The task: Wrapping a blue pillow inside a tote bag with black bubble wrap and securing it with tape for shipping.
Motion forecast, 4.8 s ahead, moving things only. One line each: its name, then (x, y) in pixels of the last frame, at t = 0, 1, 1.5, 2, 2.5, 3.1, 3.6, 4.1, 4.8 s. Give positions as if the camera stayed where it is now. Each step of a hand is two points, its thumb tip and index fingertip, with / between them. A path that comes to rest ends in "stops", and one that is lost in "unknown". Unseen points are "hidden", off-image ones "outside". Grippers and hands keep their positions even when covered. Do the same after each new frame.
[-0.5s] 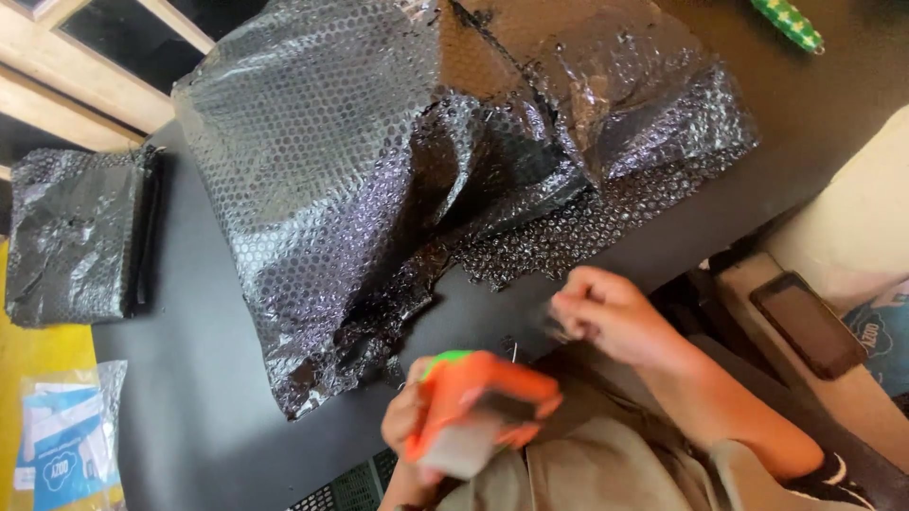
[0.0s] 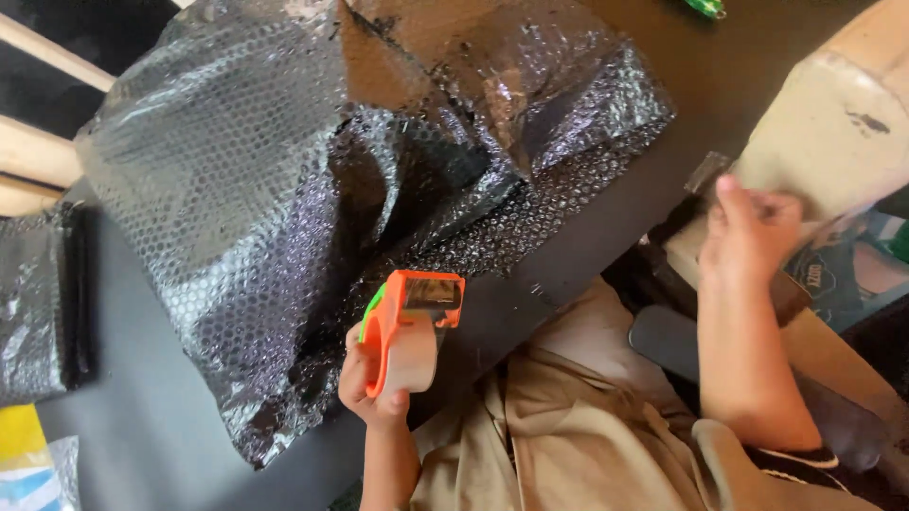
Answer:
orange and green tape dispenser: (408, 332) (418, 308) (428, 308) (429, 308) (433, 319) (451, 328) (465, 328) (460, 318) (456, 314)
piece of clear tape: (707, 173) (695, 187) (698, 194) stops
piece of clear tape: hidden hidden hidden hidden hidden (522, 367) (527, 349) (510, 348) (474, 443)
left hand: (397, 393)/(378, 384) (423, 366)/(401, 361) (447, 355)/(426, 345) (450, 354)/(427, 351) (460, 362)/(422, 360) (463, 393)/(418, 364) (464, 391)/(427, 371) (448, 381)/(421, 367) (457, 380)/(417, 368)
right hand: (731, 179)/(764, 201) (718, 193)/(745, 218) (476, 280)/(486, 251) (476, 280)/(485, 280) (487, 323)/(515, 323) (544, 376)/(590, 371) (555, 356)/(598, 334) (530, 352)/(579, 340) (476, 475)/(529, 467)

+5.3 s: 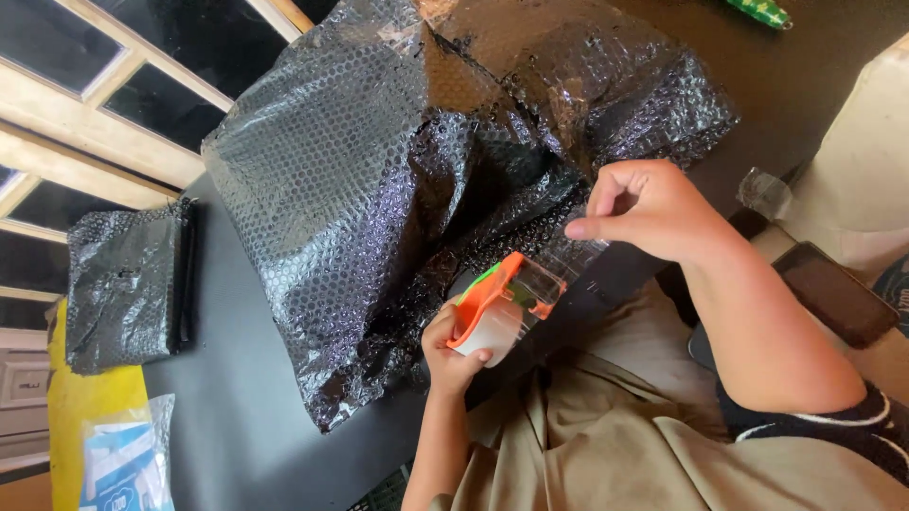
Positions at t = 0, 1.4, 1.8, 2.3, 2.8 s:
orange and green tape dispenser: (500, 308) (500, 313) (497, 312) (456, 307) (490, 310)
piece of clear tape: (574, 251) (551, 268) (546, 270) (614, 229) (717, 216)
left hand: (491, 355)/(458, 348) (494, 350)/(459, 353) (492, 348)/(458, 351) (443, 354)/(432, 352) (478, 349)/(447, 351)
right hand: (570, 229)/(599, 223) (524, 258)/(559, 253) (523, 261)/(559, 256) (622, 214)/(654, 223) (729, 216)/(760, 254)

